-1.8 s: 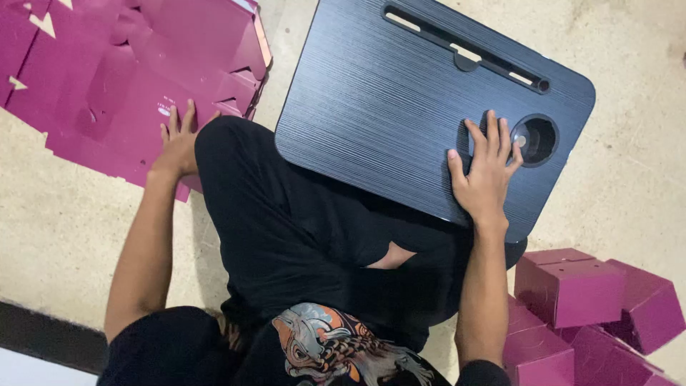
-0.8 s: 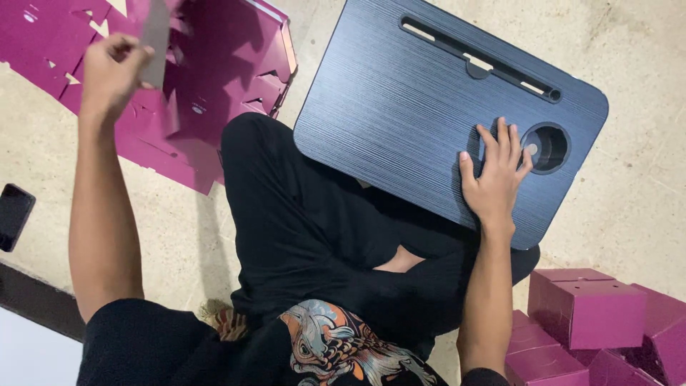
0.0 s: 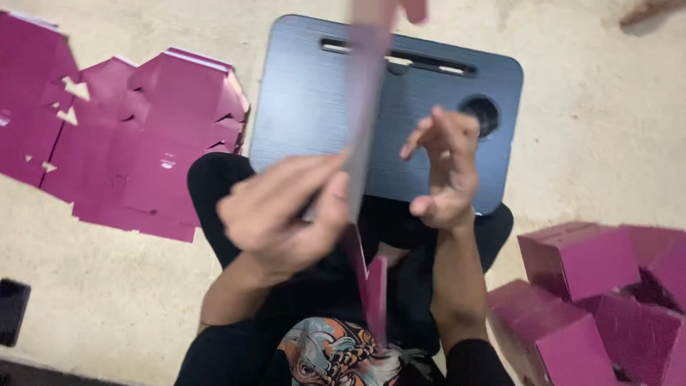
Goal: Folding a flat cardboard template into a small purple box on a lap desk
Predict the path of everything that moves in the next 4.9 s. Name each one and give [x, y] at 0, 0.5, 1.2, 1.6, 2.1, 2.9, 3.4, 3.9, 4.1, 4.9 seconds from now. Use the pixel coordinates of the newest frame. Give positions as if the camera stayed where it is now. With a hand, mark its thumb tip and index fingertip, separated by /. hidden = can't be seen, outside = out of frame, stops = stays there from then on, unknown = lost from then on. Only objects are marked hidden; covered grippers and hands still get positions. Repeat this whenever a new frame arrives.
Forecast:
purple and grey cardboard box template: [362, 182] [371, 206] [380, 231] [359, 211] [362, 203] [327, 188] [353, 162] [369, 155] [389, 165] [359, 146]
purple and grey cardboard box template: [370, 134] [447, 182] [417, 176] [402, 166] [405, 143] [397, 149] [461, 127] [560, 144] [563, 152] [488, 172]
left hand: [338, 174]/[347, 157] [384, 197]/[393, 193] [353, 187]/[367, 169] [361, 201]/[358, 156] [361, 175]/[364, 155] [300, 172]/[308, 188] [296, 181]/[305, 195] [309, 197]/[307, 203] [315, 200]/[314, 201] [295, 197]/[294, 181]
right hand: [419, 212]/[437, 114] [363, 230]/[388, 142] [383, 134]/[374, 126] [385, 91]/[374, 89] [368, 175]/[358, 113] [342, 149]/[336, 151] [491, 183]/[458, 161] [525, 276]/[530, 267] [523, 240]/[531, 248] [512, 209]/[460, 240]

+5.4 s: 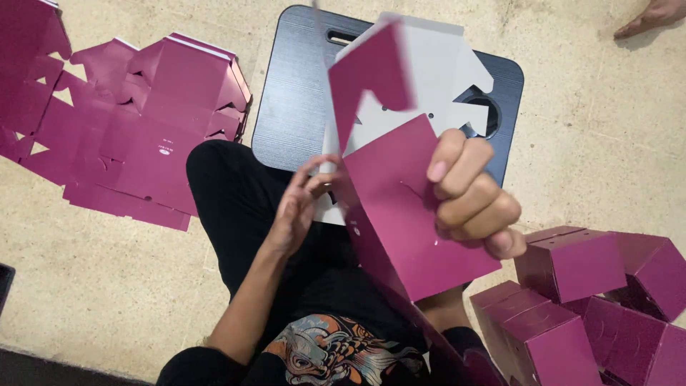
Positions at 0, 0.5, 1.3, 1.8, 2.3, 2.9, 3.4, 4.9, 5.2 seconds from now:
purple and grey cardboard box template: [418, 96] [418, 96] [399, 141] [390, 165] [387, 167] stops
purple and grey cardboard box template: [386, 193] [184, 178] [129, 166] stops
left hand: [296, 193]/[324, 156] [72, 121]/[88, 133] [175, 105]/[172, 85] [387, 121]/[393, 102] [402, 126]/[405, 90] [397, 129]/[404, 89] [399, 127]/[407, 88] [382, 108]/[367, 68] [384, 109]/[380, 71]
right hand: [504, 234]/[459, 233] [414, 134]/[398, 131] [389, 157]/[404, 124] [375, 188]/[386, 156] [395, 126]/[405, 98] [406, 99]/[417, 64] [406, 106]/[409, 80] [427, 97]/[429, 87] [393, 90]/[393, 78]

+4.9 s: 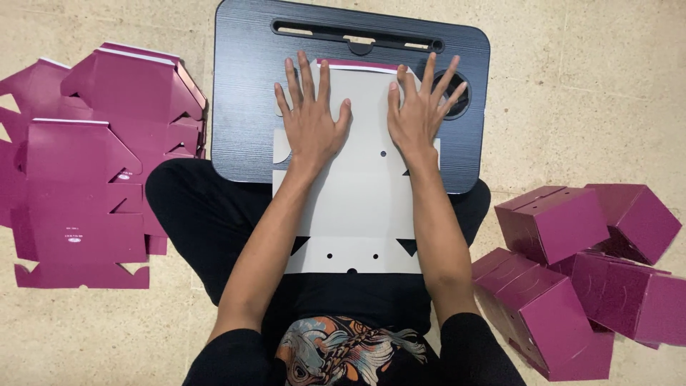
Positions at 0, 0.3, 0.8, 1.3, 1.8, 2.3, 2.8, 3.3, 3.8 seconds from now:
left hand: [347, 100]/[323, 59] [349, 100]/[338, 60] [347, 99]/[328, 56] [378, 95]/[382, 58] [333, 91]/[329, 52] [327, 91]/[324, 51] [324, 92]/[321, 53] [386, 93]/[389, 57] [331, 92]/[331, 53]
right hand: [393, 83]/[393, 70] [355, 80]/[353, 65] [399, 88]/[400, 72] [405, 93]/[406, 70] [339, 82]/[339, 60] [389, 84]/[392, 70] [383, 84]/[384, 70] [402, 91]/[402, 74] [361, 80]/[361, 58]

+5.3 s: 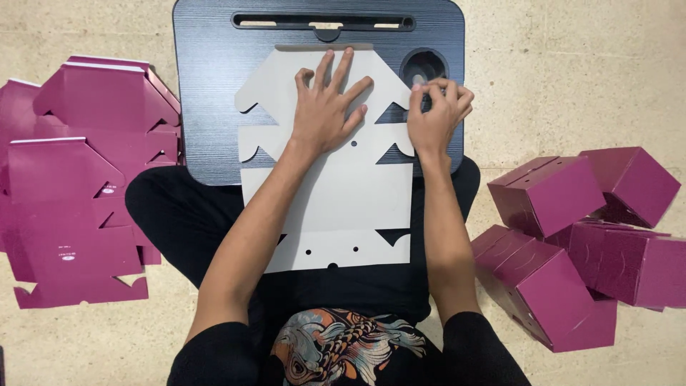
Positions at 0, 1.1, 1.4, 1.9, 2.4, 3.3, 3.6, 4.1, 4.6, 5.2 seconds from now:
left hand: [365, 105]/[369, 80] [345, 82]/[355, 65] [349, 90]/[358, 63] [352, 96]/[362, 63] [353, 94]/[366, 63] [354, 94]/[368, 65] [353, 93]/[367, 65] [354, 93]/[367, 64] [356, 95]/[370, 67] [351, 93]/[364, 63]
right hand: [416, 87]/[415, 91] [375, 116]/[369, 101] [370, 114]/[381, 92] [375, 71]/[403, 31] [377, 58]/[402, 20] [374, 61]/[400, 23] [375, 50]/[402, 12] [365, 114]/[392, 62] [377, 57]/[407, 13] [369, 111]/[400, 57]

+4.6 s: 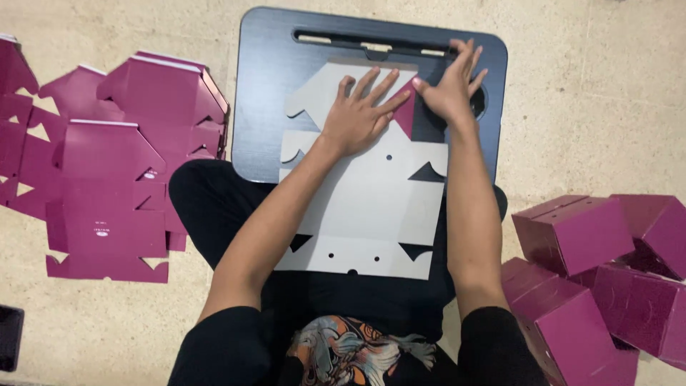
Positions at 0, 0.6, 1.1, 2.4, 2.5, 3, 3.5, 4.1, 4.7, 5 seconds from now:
right hand: [417, 84]/[450, 48] [405, 133]/[441, 87] [412, 81]/[443, 50] [417, 79]/[454, 50] [415, 85]/[450, 52] [402, 135]/[440, 73] [414, 77]/[473, 29] [400, 140]/[439, 87] [406, 108]/[449, 55] [412, 79]/[454, 33]

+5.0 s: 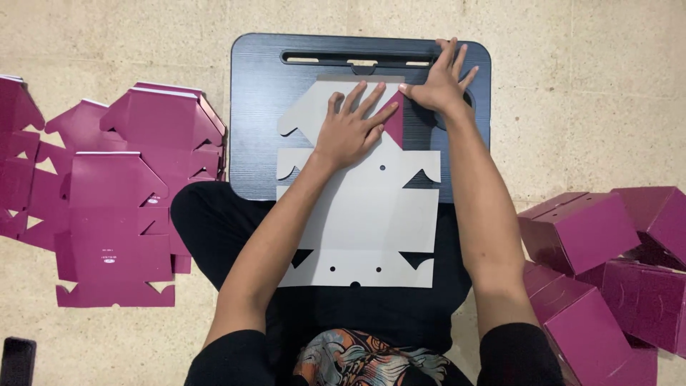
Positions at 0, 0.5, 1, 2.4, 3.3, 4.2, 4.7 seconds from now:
left hand: [383, 126]/[398, 103] [383, 127]/[398, 103] [381, 125]/[393, 98] [379, 126]/[393, 101] [377, 123]/[391, 98] [328, 101]/[331, 82] [289, 125]/[284, 111]
right hand: [400, 88]/[437, 42] [400, 86]/[443, 43] [392, 147]/[426, 91] [396, 152]/[425, 107] [394, 134]/[429, 87] [369, 151]/[381, 119] [367, 145]/[378, 111]

